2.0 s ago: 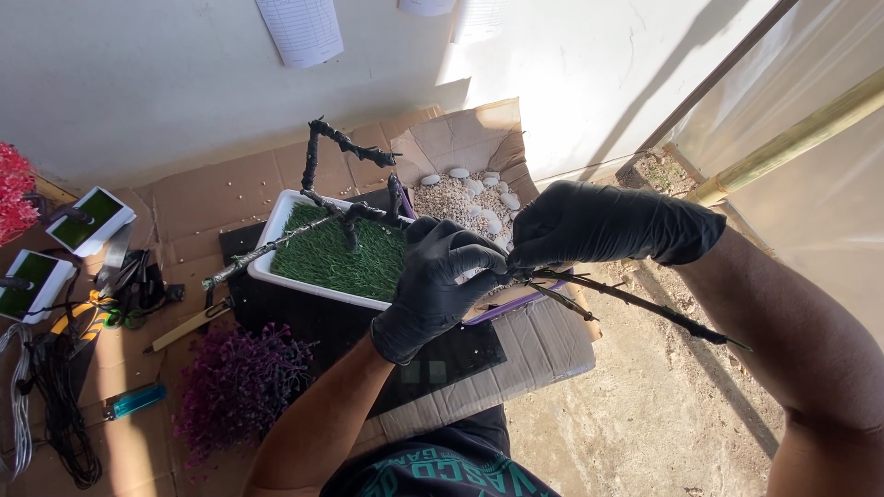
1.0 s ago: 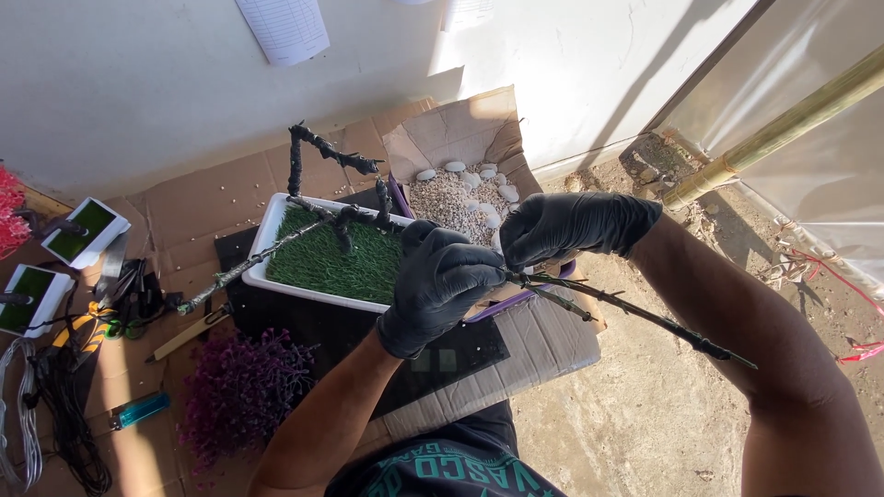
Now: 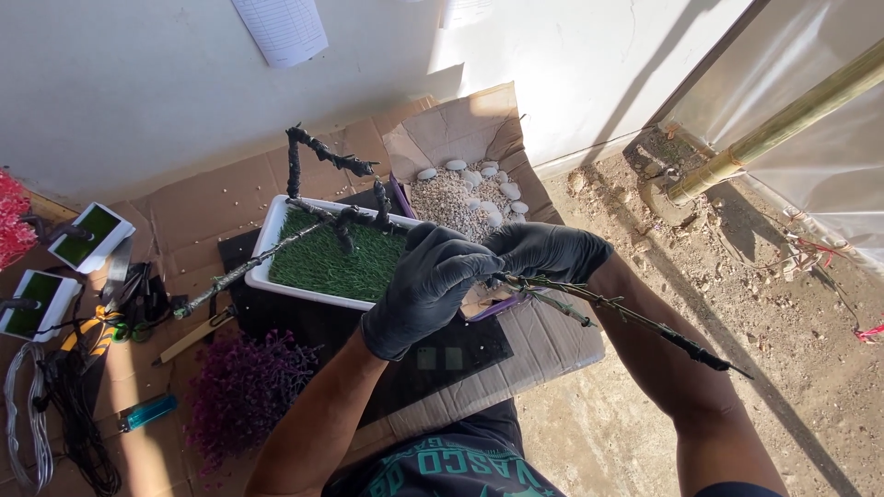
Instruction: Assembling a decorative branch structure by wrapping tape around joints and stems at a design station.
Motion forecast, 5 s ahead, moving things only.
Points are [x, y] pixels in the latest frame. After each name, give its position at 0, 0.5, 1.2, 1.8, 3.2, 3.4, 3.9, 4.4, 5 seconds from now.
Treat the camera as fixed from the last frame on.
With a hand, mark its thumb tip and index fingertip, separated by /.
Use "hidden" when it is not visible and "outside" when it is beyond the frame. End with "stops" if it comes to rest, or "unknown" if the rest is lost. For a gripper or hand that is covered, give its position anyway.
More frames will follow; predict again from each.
black tape strip: [497, 273] [485, 320] [467, 354] [495, 295] [501, 312] [501, 317] [517, 387] [521, 339] [578, 248]
forked branch with taped joints: [522, 282] [527, 287] [526, 287] [529, 289] [531, 297] [529, 293] [532, 285] [536, 286] [546, 285]
left hand: [492, 266]/[497, 264] [490, 267]/[498, 269] [497, 289]/[495, 303] [505, 310]/[491, 319] [512, 304]/[512, 305] [511, 300]/[509, 302] [512, 297]/[506, 299] [516, 294]/[510, 292] [530, 285]/[523, 285]
right hand: [480, 267]/[479, 266] [466, 286]/[462, 293] [459, 330]/[462, 354] [498, 321]/[511, 314] [492, 313]/[496, 308] [500, 322]/[504, 323] [586, 435]/[609, 428] [509, 406]/[513, 376] [658, 250]/[663, 212]

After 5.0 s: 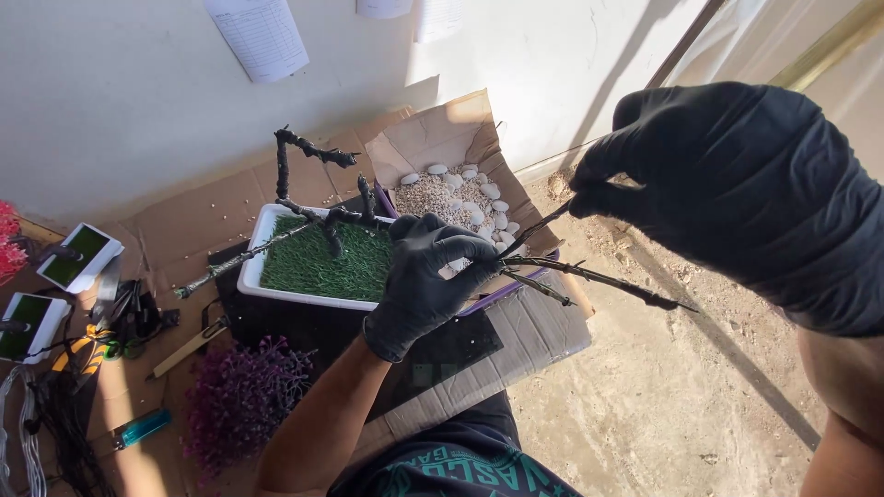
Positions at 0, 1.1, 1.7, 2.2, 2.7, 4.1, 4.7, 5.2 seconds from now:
black tape strip: [541, 224] [487, 161] [460, 208] [489, 263] [487, 293] [421, 260] [450, 234] [521, 168]
left hand: [502, 262]/[496, 262] [492, 251]/[492, 249] [483, 261]/[483, 250] [490, 259]/[485, 249] [491, 260]/[487, 253] [496, 235]/[493, 231] [478, 245]/[476, 225] [485, 268]/[493, 247]
right hand: [610, 218]/[611, 185] [505, 246]/[487, 231] [511, 234]/[494, 230] [486, 255]/[479, 251] [476, 308]/[475, 315] [504, 249]/[494, 226] [486, 234]/[493, 226] [516, 216]/[519, 220]

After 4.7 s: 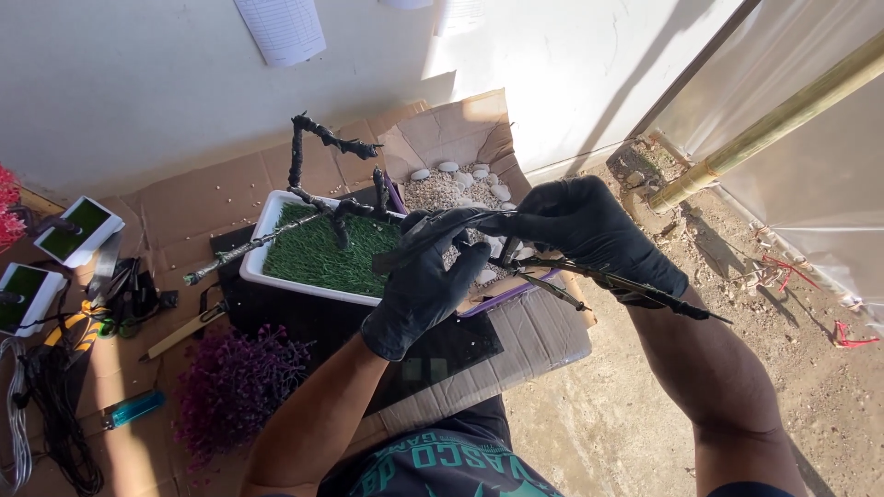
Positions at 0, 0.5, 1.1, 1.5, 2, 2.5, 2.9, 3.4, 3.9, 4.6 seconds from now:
black tape strip: [463, 229] [537, 166] [499, 285] [499, 287] [500, 281] [475, 346] [585, 334] [532, 285] [599, 323] [557, 273]
left hand: [492, 241]/[492, 221] [497, 266]/[507, 245] [504, 271]/[502, 260] [503, 268]/[502, 261] [507, 266]/[517, 254] [515, 278]/[512, 261] stops
right hand: [500, 231]/[508, 224] [528, 215]/[531, 219] [497, 296]/[498, 302] [490, 296]/[514, 269] [488, 292]/[485, 289] [527, 319]/[506, 302] [683, 339]/[748, 287] [541, 311]/[546, 295] [576, 271]/[561, 252] [583, 298]/[564, 301]

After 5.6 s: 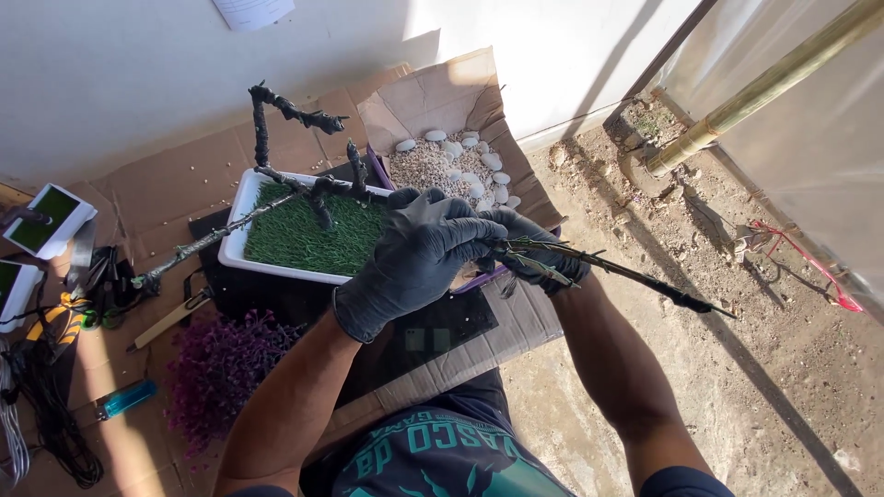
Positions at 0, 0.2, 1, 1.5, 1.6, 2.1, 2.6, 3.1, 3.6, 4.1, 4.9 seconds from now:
black tape strip: [511, 272] [475, 283] [470, 296] [440, 290] [445, 283] [476, 210] [518, 182] [507, 242] [513, 252] [515, 255] [523, 270]
left hand: [493, 243]/[495, 234] [490, 248]/[496, 242] [500, 256]/[498, 252] [499, 225]/[502, 219] [501, 219]/[502, 211] [501, 201]/[492, 191] [499, 245]/[499, 235] [502, 246]/[501, 236] [499, 245]/[501, 237] [498, 247]/[498, 239] [505, 242]/[505, 237]
right hand: [465, 247]/[461, 238] [453, 305]/[451, 313] [473, 316]/[451, 339] [588, 315]/[562, 296] [573, 252]/[559, 233] [480, 234]/[474, 215] [499, 186]/[507, 191] [509, 216]/[513, 227] [537, 241]/[555, 195] [514, 256]/[511, 244] [540, 292]/[544, 288]

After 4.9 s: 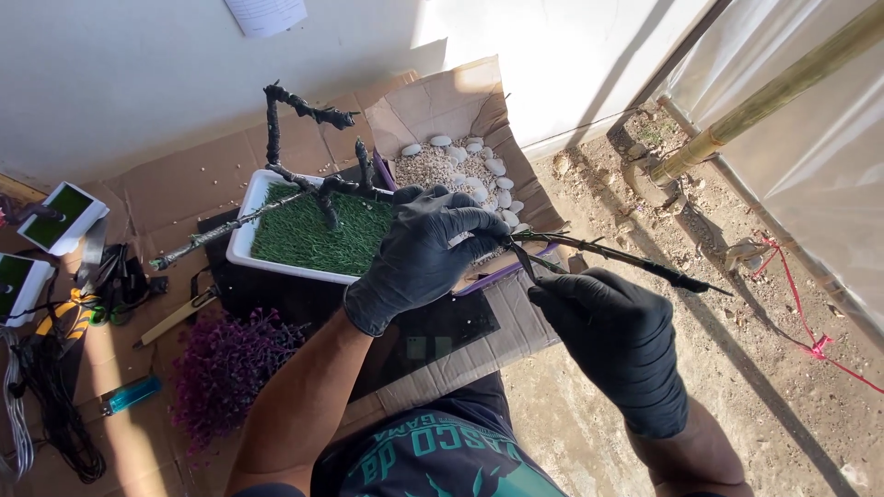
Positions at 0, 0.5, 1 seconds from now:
black tape strip: [525, 265] [529, 297] [511, 274]
right hand: [541, 287]/[545, 283] [539, 270]/[539, 269] [516, 289]/[522, 284]

